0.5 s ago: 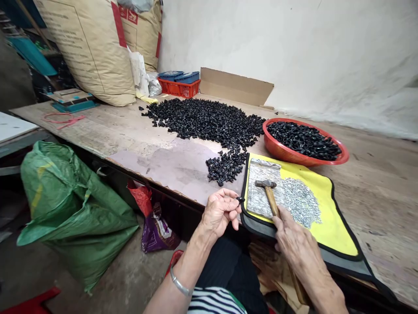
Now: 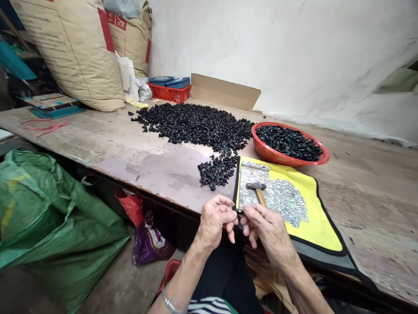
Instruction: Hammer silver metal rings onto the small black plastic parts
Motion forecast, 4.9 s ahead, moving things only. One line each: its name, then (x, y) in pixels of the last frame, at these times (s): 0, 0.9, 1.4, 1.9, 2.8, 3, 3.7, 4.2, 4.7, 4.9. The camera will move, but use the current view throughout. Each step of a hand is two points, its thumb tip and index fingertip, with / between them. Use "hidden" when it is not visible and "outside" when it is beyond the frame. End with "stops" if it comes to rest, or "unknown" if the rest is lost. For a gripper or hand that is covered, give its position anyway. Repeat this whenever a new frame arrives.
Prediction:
small black plastic part: hidden hidden (211, 184) (213, 184) (232, 203) (237, 206) (248, 201) (261, 216) (264, 223) (263, 224)
left hand: (238, 212)/(232, 204) (230, 206)/(227, 201) (202, 179)/(199, 178) (216, 189)/(218, 187) (234, 204)/(226, 203) (238, 207)/(232, 202) (243, 202)/(241, 197) (263, 216)/(256, 211) (267, 222)/(259, 219) (266, 222)/(258, 219)
right hand: (244, 205)/(243, 220) (283, 157)/(281, 157) (311, 214)/(316, 220) unknown

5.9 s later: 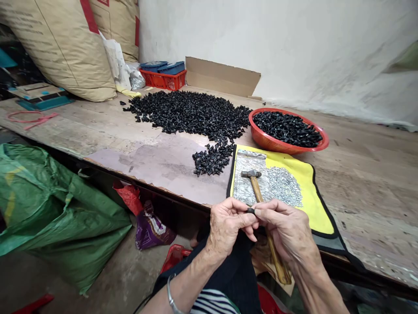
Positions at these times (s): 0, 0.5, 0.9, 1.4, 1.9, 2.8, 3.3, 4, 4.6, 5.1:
wooden-handled hammer: (259, 195) (259, 195) (259, 195) (267, 207) (271, 207) (267, 206) (259, 209) (265, 205) (262, 207) (262, 199)
small black plastic part: (251, 210) (247, 210) (242, 201) (233, 190) (233, 191) (233, 191) (233, 191) (233, 190) (234, 192) (239, 200)
small silver metal ring: (253, 208) (249, 207) (244, 201) (235, 190) (234, 191) (235, 191) (235, 191) (235, 190) (236, 192) (241, 199)
left hand: (258, 215)/(250, 213) (251, 212)/(247, 210) (244, 201)/(239, 200) (233, 192)/(231, 189) (231, 196)/(230, 192) (233, 196)/(231, 192) (233, 196)/(231, 192) (233, 195)/(231, 192) (236, 196)/(230, 192) (239, 203)/(233, 197)
right hand: (256, 211)/(260, 210) (251, 210)/(255, 208) (258, 203)/(257, 199) (259, 213)/(266, 212) (271, 218)/(271, 220) (272, 228)/(273, 209) (270, 231)/(267, 210) (270, 231)/(271, 209) (261, 213)/(262, 202) (268, 209)/(263, 208)

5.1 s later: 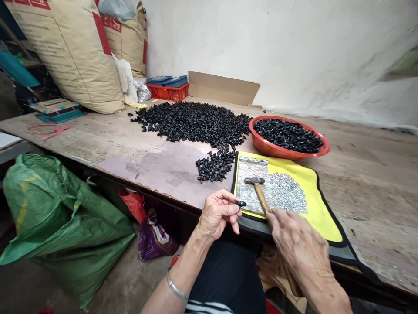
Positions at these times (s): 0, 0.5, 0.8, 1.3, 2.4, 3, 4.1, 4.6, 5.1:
wooden-handled hammer: (264, 204) (262, 200) (262, 200) (265, 207) (263, 208) (288, 207) (268, 214) (265, 205) (265, 205)
small black plastic part: (241, 204) (247, 215) (249, 218) (233, 201) (236, 194) (237, 195) (234, 202) (234, 210) (234, 207)
small silver metal ring: (243, 203) (249, 215) (251, 217) (235, 201) (238, 194) (238, 195) (235, 203) (235, 209) (235, 207)
left hand: (241, 207)/(235, 202) (246, 218)/(243, 213) (247, 221)/(246, 217) (232, 204)/(230, 200) (233, 199)/(234, 197) (234, 198)/(233, 190) (230, 203)/(230, 190) (228, 210)/(232, 196) (231, 208)/(230, 197)
right hand: (271, 214)/(266, 213) (249, 223)/(250, 214) (248, 223)/(251, 215) (266, 218)/(271, 223) (270, 226)/(269, 222) (275, 226)/(279, 215) (263, 214)/(266, 205) (258, 222)/(256, 222) (254, 221)/(256, 220)

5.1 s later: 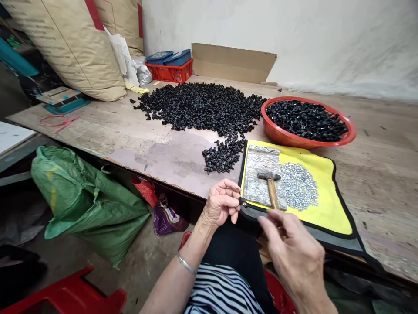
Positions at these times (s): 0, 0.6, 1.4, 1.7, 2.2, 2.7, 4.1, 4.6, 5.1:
wooden-handled hammer: (274, 200) (283, 210) (276, 212) (265, 216) (277, 204) (275, 199) stops
small black plastic part: (242, 201) (241, 195) (242, 194) (240, 195) (242, 200) (233, 213) (256, 222) (268, 218) (269, 216)
small silver metal ring: (243, 201) (242, 195) (244, 195) (244, 197) (243, 201) (234, 213) hidden (270, 218) (271, 215)
left hand: (238, 203)/(238, 191) (240, 197)/(238, 191) (239, 198)/(238, 192) (239, 197)/(237, 191) (239, 202)/(235, 191) (230, 212)/(232, 199) (254, 225)/(255, 217) (268, 223)/(263, 215) (275, 223)/(270, 223)
right hand: (261, 216)/(263, 213) (279, 217)/(281, 224) (279, 236)/(282, 225) (270, 236)/(273, 225) (271, 205)/(275, 194) (266, 219)/(263, 215) (259, 223)/(257, 233) (274, 217)/(267, 219) (275, 217)/(268, 213)

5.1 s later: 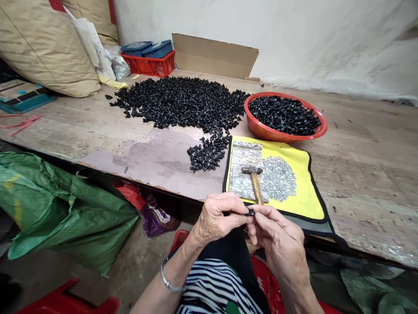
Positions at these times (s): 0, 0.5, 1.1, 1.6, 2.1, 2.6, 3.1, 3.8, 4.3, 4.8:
wooden-handled hammer: (258, 193) (258, 193) (258, 193) (258, 193) (258, 202) (262, 208) stops
small black plastic part: (251, 213) (249, 214) (249, 216) (247, 217) (228, 202) (237, 200) hidden hidden hidden hidden
small black plastic part: hidden hidden hidden hidden hidden hidden hidden hidden (208, 159) (246, 190)
small silver metal ring: (252, 212) (251, 214) (250, 215) (248, 216) (243, 207) (238, 200) hidden hidden hidden hidden
left hand: (255, 220)/(251, 220) (254, 223)/(247, 220) (250, 222)/(252, 230) (247, 225)/(252, 233) (231, 205)/(229, 205) (236, 203)/(232, 200) (233, 200)/(229, 197) (209, 166)/(212, 168) (212, 161)/(211, 164) (250, 192)/(241, 191)
right hand: (256, 214)/(250, 210) (255, 215)/(248, 210) (252, 215)/(246, 213) (249, 215)/(244, 215) (256, 207)/(261, 206) (249, 203)/(248, 202) (287, 124)/(288, 131) (272, 180)/(271, 179) (278, 178)/(275, 180) (257, 191)/(254, 192)

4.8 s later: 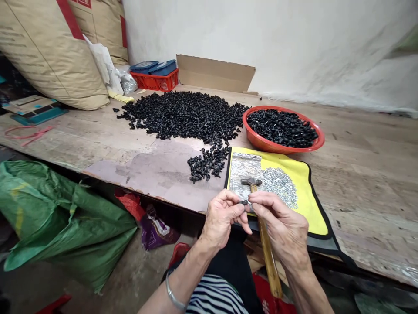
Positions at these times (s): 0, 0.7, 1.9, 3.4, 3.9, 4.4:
wooden-handled hammer: (264, 234) (264, 234) (253, 215) (252, 197) (238, 203) (251, 201)
small black plastic part: (244, 203) (245, 210) (227, 187) stops
small silver metal ring: (250, 203) (247, 209) (229, 187) stops
left hand: (248, 205)/(240, 204) (247, 211)/(245, 212) (226, 189)/(225, 189) (225, 190)/(226, 189) (226, 190)/(228, 188) (226, 191)/(226, 184)
right hand: (255, 204)/(252, 206) (247, 211)/(248, 208) (248, 216)/(257, 215) (255, 214)/(260, 206) (251, 217)/(253, 214) (251, 218)/(257, 209)

